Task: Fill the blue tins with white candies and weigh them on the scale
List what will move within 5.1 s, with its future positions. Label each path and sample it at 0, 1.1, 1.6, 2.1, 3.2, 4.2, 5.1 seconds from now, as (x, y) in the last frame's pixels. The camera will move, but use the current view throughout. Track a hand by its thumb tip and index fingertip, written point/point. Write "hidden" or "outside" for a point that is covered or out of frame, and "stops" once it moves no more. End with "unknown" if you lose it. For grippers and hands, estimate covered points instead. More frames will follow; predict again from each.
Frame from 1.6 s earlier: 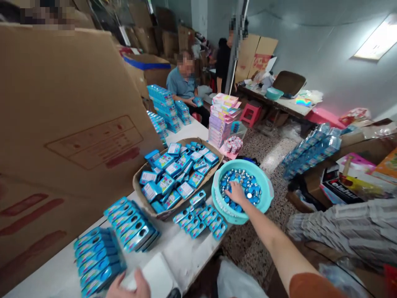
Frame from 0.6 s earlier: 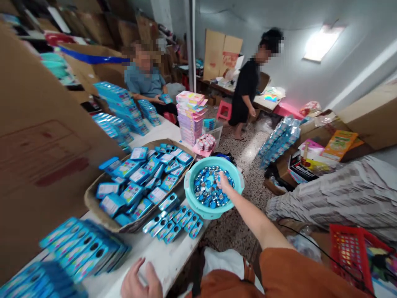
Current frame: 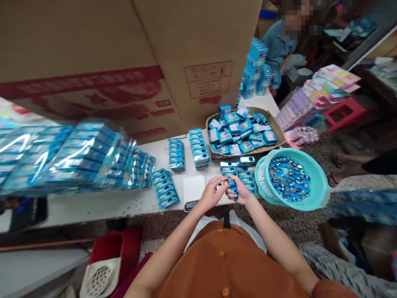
handful of blue round caps: (232, 187) (202, 191) (208, 194) (204, 189) (193, 183) (196, 192) (174, 210)
left hand: (228, 185)/(231, 178) (171, 148)/(173, 146) (177, 144)/(174, 143) unknown
right hand: (228, 176)/(228, 186) (202, 179)/(199, 187) (208, 184)/(205, 192) (204, 178)/(201, 186) (192, 173)/(191, 183) (196, 182)/(195, 192) (168, 201)/(171, 212)

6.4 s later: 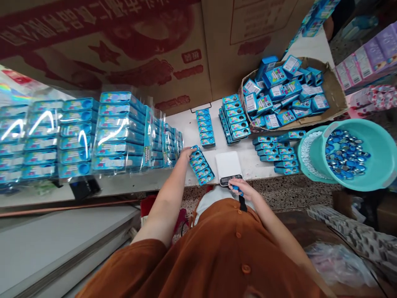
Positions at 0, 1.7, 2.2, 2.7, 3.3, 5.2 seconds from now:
handful of blue round caps: (236, 189) hidden hidden (204, 153) (206, 164) (208, 159)
right hand: (230, 182)/(230, 186) (192, 147)/(200, 151) (192, 146)/(199, 151) (201, 143)/(201, 151) (202, 158)/(204, 162) (203, 152)/(204, 157)

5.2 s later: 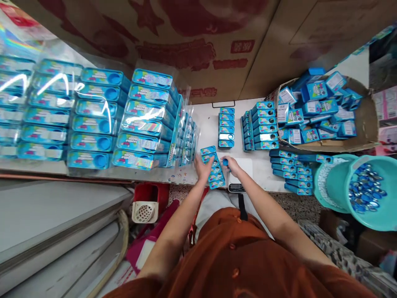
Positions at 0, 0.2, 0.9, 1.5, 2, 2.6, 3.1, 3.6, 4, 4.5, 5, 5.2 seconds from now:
left hand: (213, 157)/(202, 152) (219, 167)/(216, 163) (216, 167)/(216, 164) (213, 162)/(214, 161) (214, 162)/(210, 163) (214, 162)/(211, 164) (217, 167)/(213, 168) (218, 175)/(216, 174) (214, 172)/(208, 169) (215, 169)/(210, 166) (213, 170)/(203, 167) (222, 177)/(219, 176)
right hand: (222, 155)/(221, 160) (222, 164)/(222, 167) (218, 167)/(218, 170) (216, 162)/(221, 160) (214, 163)/(219, 162) (213, 163)/(219, 163) (231, 167)/(228, 166) (220, 172)/(218, 171) (218, 169)/(221, 168) (216, 168)/(221, 167) (222, 163)/(225, 165) (239, 160)/(232, 167)

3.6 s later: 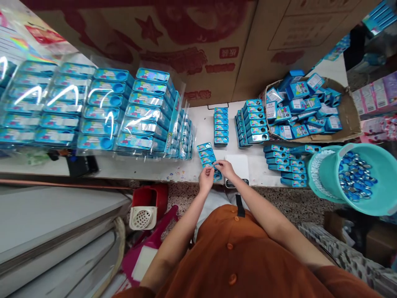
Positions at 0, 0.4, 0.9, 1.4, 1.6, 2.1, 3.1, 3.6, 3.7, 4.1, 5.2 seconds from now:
left hand: (214, 169)/(212, 169) (210, 167)/(204, 164) (211, 164)/(206, 162) (210, 165)/(200, 163) (217, 169)/(215, 170) (219, 173)/(218, 172) (215, 170)/(201, 165) (214, 170)/(204, 167) (214, 170)/(204, 167) unknown
right hand: (216, 166)/(214, 165) (214, 164)/(217, 163) (212, 164)/(217, 163) (217, 157)/(220, 160) (233, 152)/(227, 159) (223, 164)/(223, 167) (217, 170)/(220, 169) (216, 171)/(219, 168) (216, 172)/(218, 169) (286, 168)/(281, 165) (372, 168)/(360, 173)

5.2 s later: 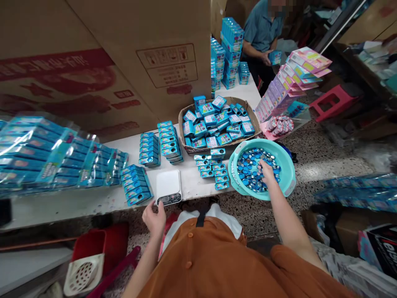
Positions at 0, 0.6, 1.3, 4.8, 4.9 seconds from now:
left hand: (161, 202)/(156, 201) (163, 194)/(171, 195) (133, 201)/(135, 199) (145, 170)/(150, 168) (152, 170)/(155, 168)
right hand: (260, 159)/(259, 165) (165, 200)/(164, 200) (139, 199)/(147, 200) (159, 162)/(156, 164) (162, 162)/(159, 164)

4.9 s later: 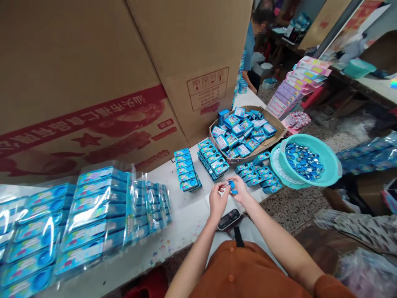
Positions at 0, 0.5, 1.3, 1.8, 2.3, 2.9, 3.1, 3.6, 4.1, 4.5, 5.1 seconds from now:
handful of blue round caps: (233, 187) (240, 172) (250, 173) (251, 169) (250, 170) (246, 175) (243, 174) (247, 179) hidden hidden hidden
left hand: (229, 186)/(226, 184) (241, 173)/(237, 172) (213, 144)/(211, 144) (212, 144)/(211, 143) (212, 141)/(211, 141) (247, 176)/(247, 175) (241, 170)/(241, 169) (214, 147)/(213, 146) (217, 149)/(216, 147) (215, 150)/(214, 144) (208, 155)/(202, 153)
right hand: (231, 176)/(228, 179) (238, 165)/(236, 169) (248, 165)/(246, 168) (248, 162)/(248, 165) (245, 163)/(244, 164) (242, 164)/(239, 169) (241, 166)/(237, 170) (243, 172)/(243, 173) (240, 166)/(239, 165) (221, 151)/(222, 151) (212, 153)/(216, 150)

